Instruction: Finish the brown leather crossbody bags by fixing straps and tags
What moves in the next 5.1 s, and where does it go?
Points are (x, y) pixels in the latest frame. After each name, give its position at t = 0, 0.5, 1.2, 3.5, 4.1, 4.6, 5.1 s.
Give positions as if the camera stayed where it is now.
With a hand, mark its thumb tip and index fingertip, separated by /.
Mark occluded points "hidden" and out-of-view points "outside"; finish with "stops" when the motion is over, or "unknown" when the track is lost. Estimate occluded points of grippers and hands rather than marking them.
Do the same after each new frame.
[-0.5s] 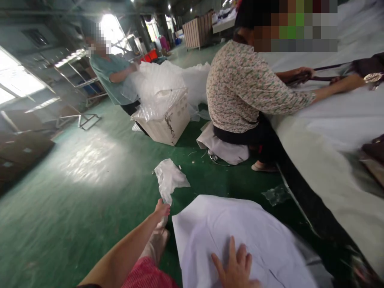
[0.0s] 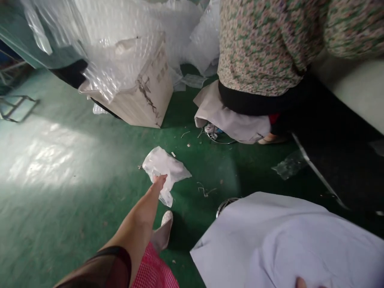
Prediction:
clear plastic bag: (165, 170) (192, 171) outside hidden hidden hidden hidden
left hand: (166, 170)/(166, 170) (198, 117)/(197, 117) unknown

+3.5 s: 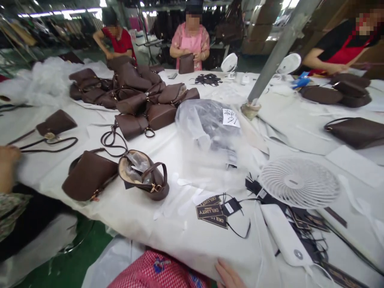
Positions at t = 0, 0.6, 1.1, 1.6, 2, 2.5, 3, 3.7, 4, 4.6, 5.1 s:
brown leather crossbody bag: (142, 174) (142, 174) (152, 190) (150, 194) (151, 188) (148, 196) (145, 191) (145, 194) (149, 193) (149, 194) (148, 197)

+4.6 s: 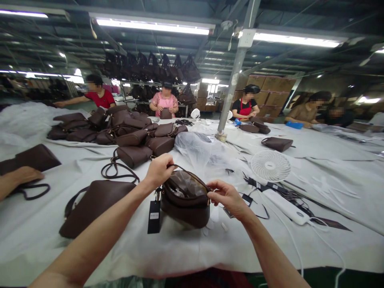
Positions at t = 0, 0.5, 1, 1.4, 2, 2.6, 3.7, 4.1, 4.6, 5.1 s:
brown leather crossbody bag: (186, 200) (186, 204) (185, 205) (186, 204) (192, 212) (198, 210) (196, 204) (199, 204) (209, 201) (207, 198)
left hand: (174, 168)/(171, 169) (177, 170)/(174, 160) (208, 212)/(206, 212) (207, 209)/(205, 213) (192, 192)/(193, 196) (183, 183)/(183, 187) (189, 204)/(196, 188) (196, 204)/(201, 192) (213, 208)/(207, 191) (204, 205)/(206, 194)
right hand: (207, 195)/(206, 189) (207, 204)/(209, 195) (215, 208)/(213, 197) (210, 212)/(210, 199) (200, 206)/(203, 205) (213, 210)/(216, 210) (201, 193)/(196, 193) (204, 191)/(205, 198) (210, 193)/(212, 200) (201, 199)/(201, 208)

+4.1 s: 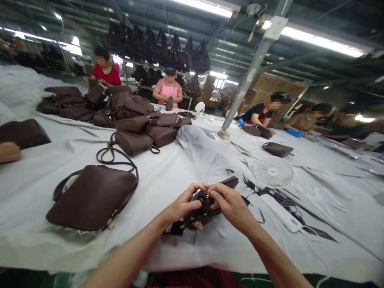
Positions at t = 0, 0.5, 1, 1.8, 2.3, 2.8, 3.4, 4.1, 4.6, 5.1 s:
brown leather crossbody bag: (206, 206) (216, 202) (215, 200) (217, 210) (281, 131) hidden hidden hidden hidden hidden
brown leather crossbody bag: (94, 198) (94, 198) (94, 198) (94, 198) (94, 198) (111, 198) (175, 192) (184, 187) stops
black hang tag: hidden hidden hidden hidden hidden hidden hidden (245, 202) (242, 205) (252, 210)
left hand: (202, 204)/(207, 192) (217, 210)/(212, 190) (208, 206)/(212, 195) (208, 213)/(209, 183) (125, 207)/(129, 187) (104, 182)/(95, 172) (152, 173)/(155, 185) (168, 183)/(165, 164) (186, 218)/(195, 212) (212, 231)/(221, 231)
right hand: (211, 191)/(210, 199) (218, 194)/(218, 202) (208, 200)/(207, 210) (232, 210)/(226, 186) (234, 212)/(232, 205) (211, 211)/(206, 198) (187, 195)/(186, 182) (225, 210)/(220, 201) (250, 216)/(243, 215) (272, 210)/(263, 210)

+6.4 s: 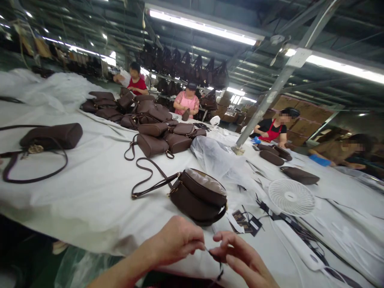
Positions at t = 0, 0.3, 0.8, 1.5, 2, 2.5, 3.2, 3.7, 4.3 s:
brown leather crossbody bag: (198, 197) (198, 197) (197, 199) (202, 200) (203, 202) stops
black hang tag: (217, 258) (200, 259) (200, 206) (195, 186) (195, 185) (191, 185) (175, 190) (180, 186) (180, 185)
left hand: (204, 248)/(199, 256) (204, 241)/(204, 242) (173, 187)/(174, 196) (180, 179)/(184, 175) (181, 181)/(186, 178) (185, 177)/(185, 177) (182, 170)/(180, 170) stops
right hand: (227, 254)/(218, 252) (198, 247)/(193, 224) (195, 190)/(193, 193) (186, 167)/(189, 171) (186, 168)/(187, 169) (188, 170)/(187, 170) (185, 170)/(185, 175) stops

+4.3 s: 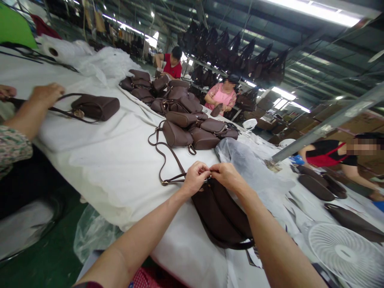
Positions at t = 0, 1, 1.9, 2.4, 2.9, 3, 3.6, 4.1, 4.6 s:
brown leather crossbody bag: (220, 214) (220, 213) (220, 214) (220, 216) (221, 217) (220, 217) (220, 219) (227, 214) (229, 227)
black hang tag: (201, 188) (202, 186) (196, 178) (199, 173) (199, 167) (199, 166) (200, 172) (167, 182) (184, 225)
left hand: (210, 173)/(208, 173) (210, 175)/(206, 177) (201, 170)/(197, 170) (192, 165)/(191, 166) (187, 163)/(190, 167) (186, 163)/(189, 167) (199, 175)/(204, 168) (165, 183)/(166, 184) (195, 193)/(206, 183)
right hand: (212, 173)/(209, 177) (212, 172)/(206, 172) (203, 178)/(202, 178) (208, 174)/(206, 175) (207, 170)/(206, 172) (207, 170)/(204, 172) (207, 174)/(203, 173) (223, 195)/(226, 173) (225, 209)/(223, 192)

